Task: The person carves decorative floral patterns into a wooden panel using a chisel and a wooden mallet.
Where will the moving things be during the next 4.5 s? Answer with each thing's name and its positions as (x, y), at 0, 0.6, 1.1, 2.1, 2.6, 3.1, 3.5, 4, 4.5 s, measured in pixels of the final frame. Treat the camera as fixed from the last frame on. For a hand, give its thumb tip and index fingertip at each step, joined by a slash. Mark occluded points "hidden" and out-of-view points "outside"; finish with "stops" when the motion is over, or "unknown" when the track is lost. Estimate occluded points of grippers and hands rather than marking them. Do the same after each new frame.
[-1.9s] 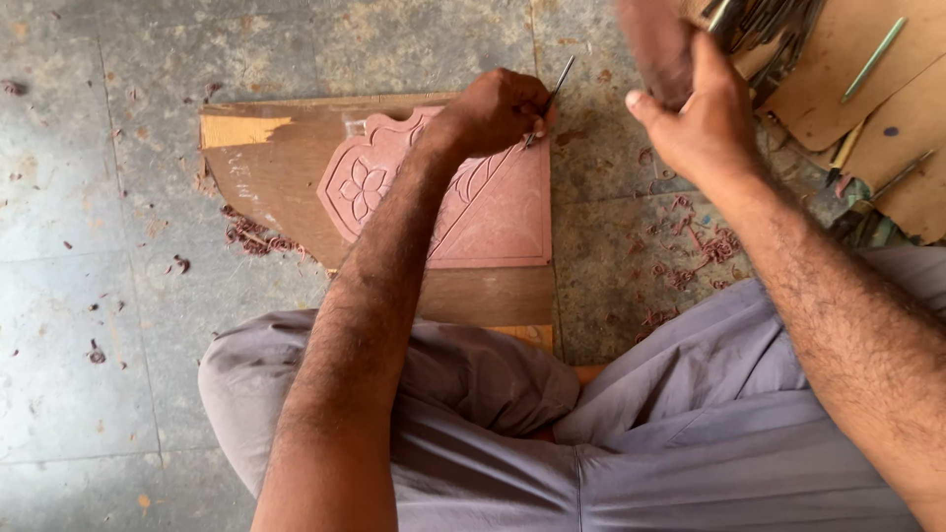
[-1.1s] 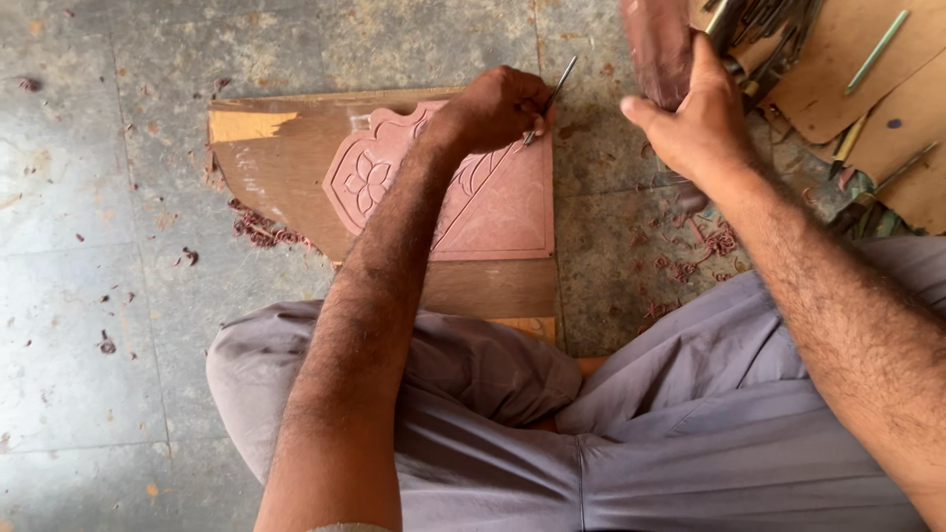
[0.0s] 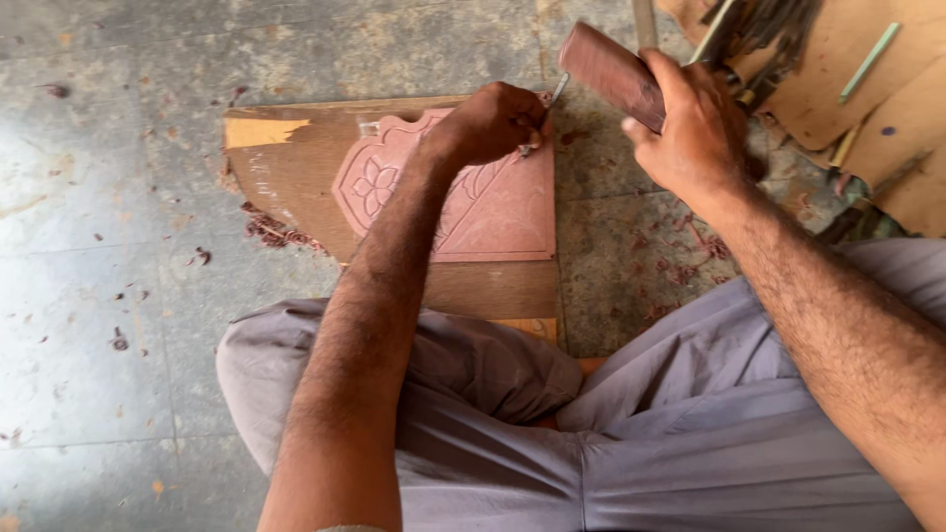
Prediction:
wooden mallet: (639, 96) (654, 87) (657, 96) (657, 102) (649, 101) (629, 108) (607, 120) (611, 121) (606, 129)
thin metal chisel: (547, 109) (542, 110) (542, 117) (537, 122) (532, 125) (526, 128) (524, 133) (528, 136) (522, 143)
left hand: (541, 127)/(544, 132) (535, 133)/(534, 138) (531, 138)/(537, 136) (526, 141)/(531, 140) (521, 141)/(526, 142) (521, 148)/(521, 147) (519, 149)/(519, 148) (521, 150)/(522, 151) (517, 155)/(517, 157)
right hand: (628, 133)/(653, 56) (617, 119)/(653, 57) (616, 125)/(647, 69) (618, 123)/(658, 71) (611, 127)/(659, 62) (599, 136)/(631, 83) (606, 155)/(615, 97) (601, 147)/(618, 93) (600, 166)/(608, 101)

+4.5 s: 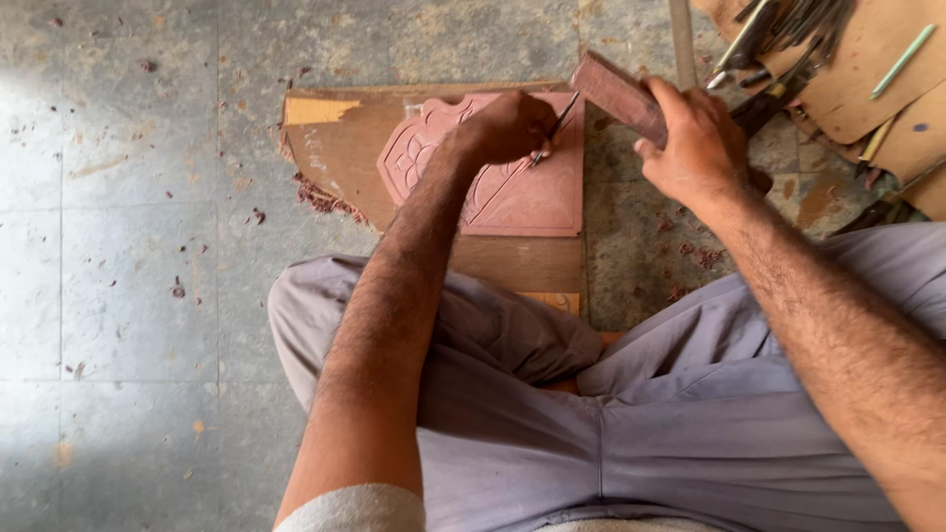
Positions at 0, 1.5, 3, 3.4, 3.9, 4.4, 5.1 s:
wooden mallet: (645, 114) (664, 94) (641, 107) (656, 91) (634, 101) (624, 106) (617, 111)
thin metal chisel: (556, 126) (576, 122) (563, 132) (555, 122) (551, 131) (548, 134) (549, 138)
left hand: (549, 138)/(549, 140) (559, 137)/(559, 147) (548, 138)/(547, 143) (540, 138)/(543, 143) (548, 144)/(546, 151) (542, 142)/(542, 152) (534, 157)/(531, 159)
right hand: (635, 153)/(650, 84) (638, 124)/(663, 50) (623, 142)/(641, 70) (620, 125)/(661, 69) (616, 138)/(648, 68) (617, 141)/(645, 72) (607, 138)/(636, 89)

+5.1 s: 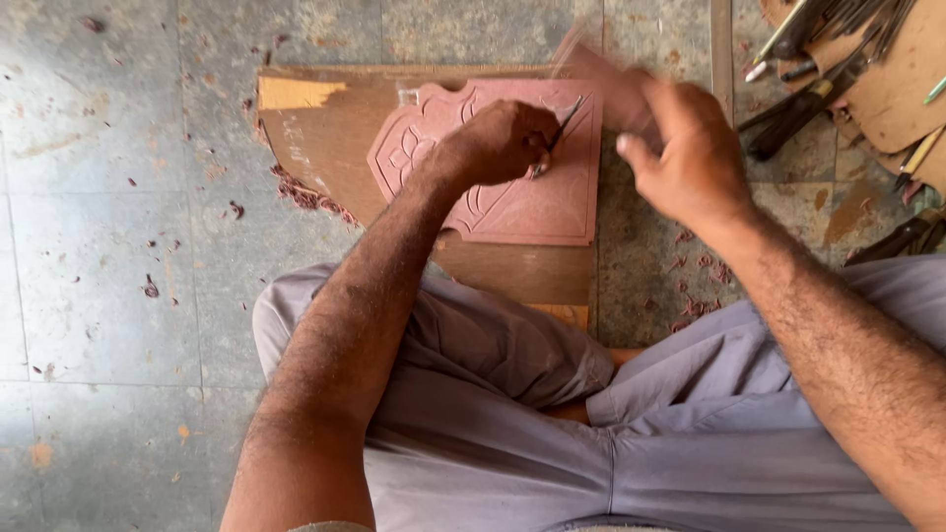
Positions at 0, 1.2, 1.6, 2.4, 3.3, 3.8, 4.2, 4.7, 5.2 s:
wooden mallet: (633, 106) (648, 104) (638, 114) (666, 115) (683, 116) (658, 113) (626, 132) (617, 136) (632, 130)
thin metal chisel: (559, 133) (556, 142) (553, 145) (538, 116) (575, 141) (558, 143) (553, 156) (547, 161) (546, 160)
left hand: (543, 153)/(540, 155) (547, 158)/(545, 162) (528, 156)/(533, 167) (528, 142)/(538, 136) (550, 156)/(551, 163) (543, 156)/(541, 163) (540, 158)/(536, 170) (538, 170)/(538, 169) (531, 174)/(533, 176)
right hand: (621, 135)/(654, 83) (613, 144)/(646, 75) (613, 147)/(649, 91) (637, 149)/(663, 98) (638, 143)/(670, 61) (621, 151)/(658, 93) (617, 166)/(634, 87) (610, 166)/(641, 101) (610, 161)/(659, 83)

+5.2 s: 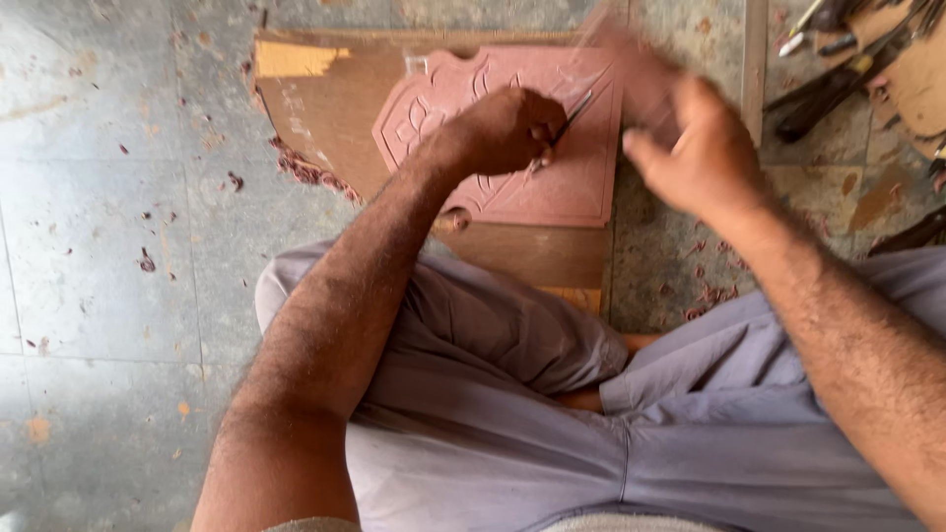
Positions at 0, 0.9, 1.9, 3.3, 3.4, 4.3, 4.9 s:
wooden mallet: (653, 98) (655, 88) (641, 102) (616, 127) (630, 103) (614, 120) (627, 99)
thin metal chisel: (560, 130) (551, 132) (543, 141) (528, 146) (527, 144) (514, 133) (537, 122)
left hand: (544, 145)/(547, 147) (536, 148)/(534, 154) (529, 154)/(534, 156) (518, 154)/(524, 153) (518, 153)/(526, 152) (511, 148)/(519, 141) (527, 138)/(530, 139)
right hand: (628, 132)/(685, 46) (615, 135)/(655, 76) (609, 141)/(647, 70) (602, 151)/(629, 73) (601, 144)/(637, 76) (602, 158)/(631, 90) (603, 131)/(642, 60)

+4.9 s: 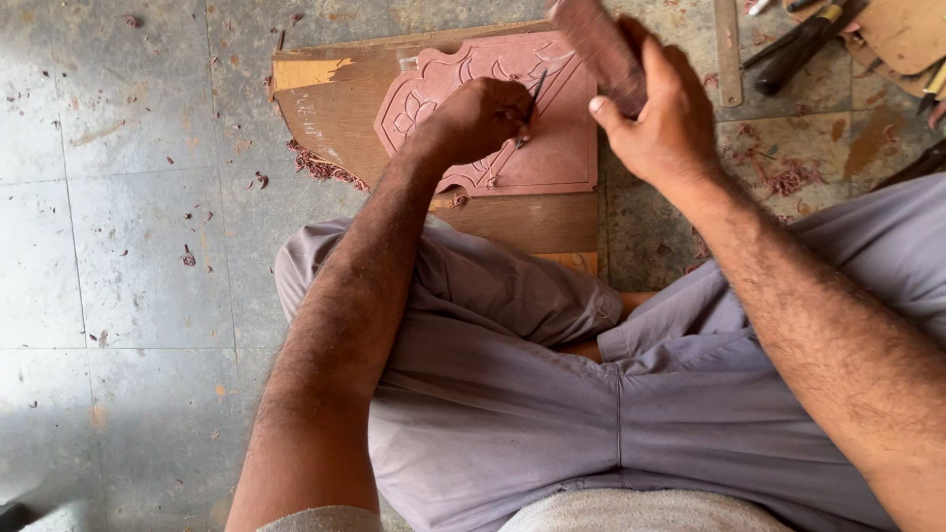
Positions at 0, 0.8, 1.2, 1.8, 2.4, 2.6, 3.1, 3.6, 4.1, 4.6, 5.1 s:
wooden mallet: (619, 74) (646, 59) (607, 80) (602, 79) (614, 64) (589, 93) (597, 75) (586, 82) (580, 93) (573, 94) (572, 97)
thin metal chisel: (531, 106) (544, 99) (538, 109) (533, 112) (534, 113) (526, 125) (529, 113) (523, 120) (520, 127) (519, 133) (504, 150)
left hand: (522, 123)/(525, 124) (538, 122)/(539, 115) (532, 121)/(538, 117) (530, 122)/(532, 129) (521, 129)/(527, 131) (520, 138)/(529, 135) (523, 133)/(526, 129) (517, 138)/(526, 131) (513, 136)/(521, 138) (509, 144)/(516, 142) (504, 146)/(515, 135)
right hand: (598, 109)/(632, 31) (606, 87)/(643, 21) (604, 119)/(624, 33) (603, 122)/(633, 44) (587, 110)/(621, 39) (587, 131)/(603, 54) (587, 117)/(612, 39) (587, 122)/(611, 45) (579, 129)/(592, 54) (571, 128)/(585, 65) (574, 121)/(602, 59)

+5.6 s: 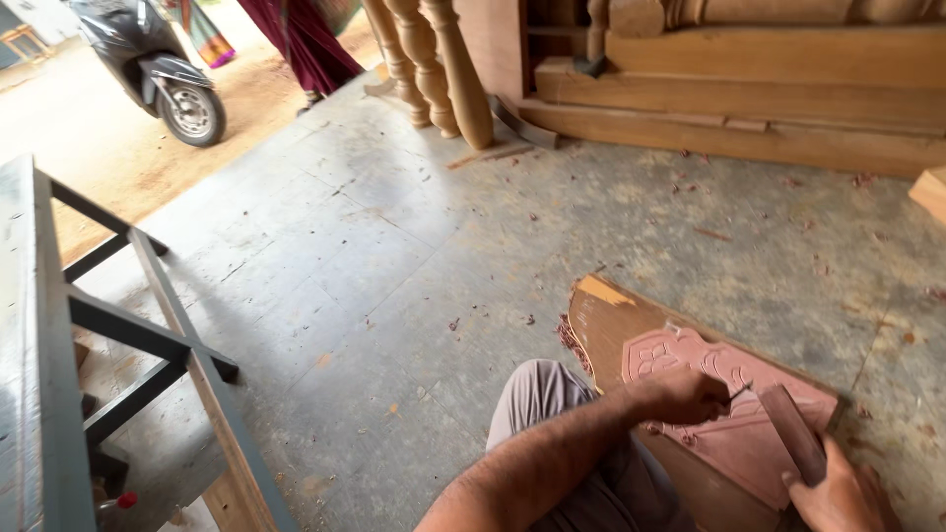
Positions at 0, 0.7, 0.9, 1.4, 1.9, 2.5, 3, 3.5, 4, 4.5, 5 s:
wooden mallet: (800, 443) (840, 447) (826, 447) (838, 433) (841, 441) (850, 441) (825, 436) (815, 433) (830, 411) stops
thin metal chisel: (732, 398) (534, 274) (346, 287) hidden hidden hidden hidden hidden (733, 387) stops
left hand: (719, 417)/(725, 417) (523, 262)/(538, 262) (351, 283)/(367, 279) (516, 335)/(524, 341) (632, 387)/(636, 393) (585, 326)/(594, 326) (537, 273)/(539, 265) (669, 322)/(679, 316) (724, 390)/(737, 394) (726, 386)/(736, 397) (723, 389)/(728, 398)
right hand: (789, 475)/(834, 432) (801, 473)/(862, 465) (800, 472)/(875, 460) (808, 456)/(869, 462) (810, 464)/(873, 466) (809, 457)/(873, 455) (796, 461)/(850, 455) (790, 453)/(826, 445) (805, 431)/(832, 419) (797, 417)/(827, 392) (791, 420)/(826, 403)

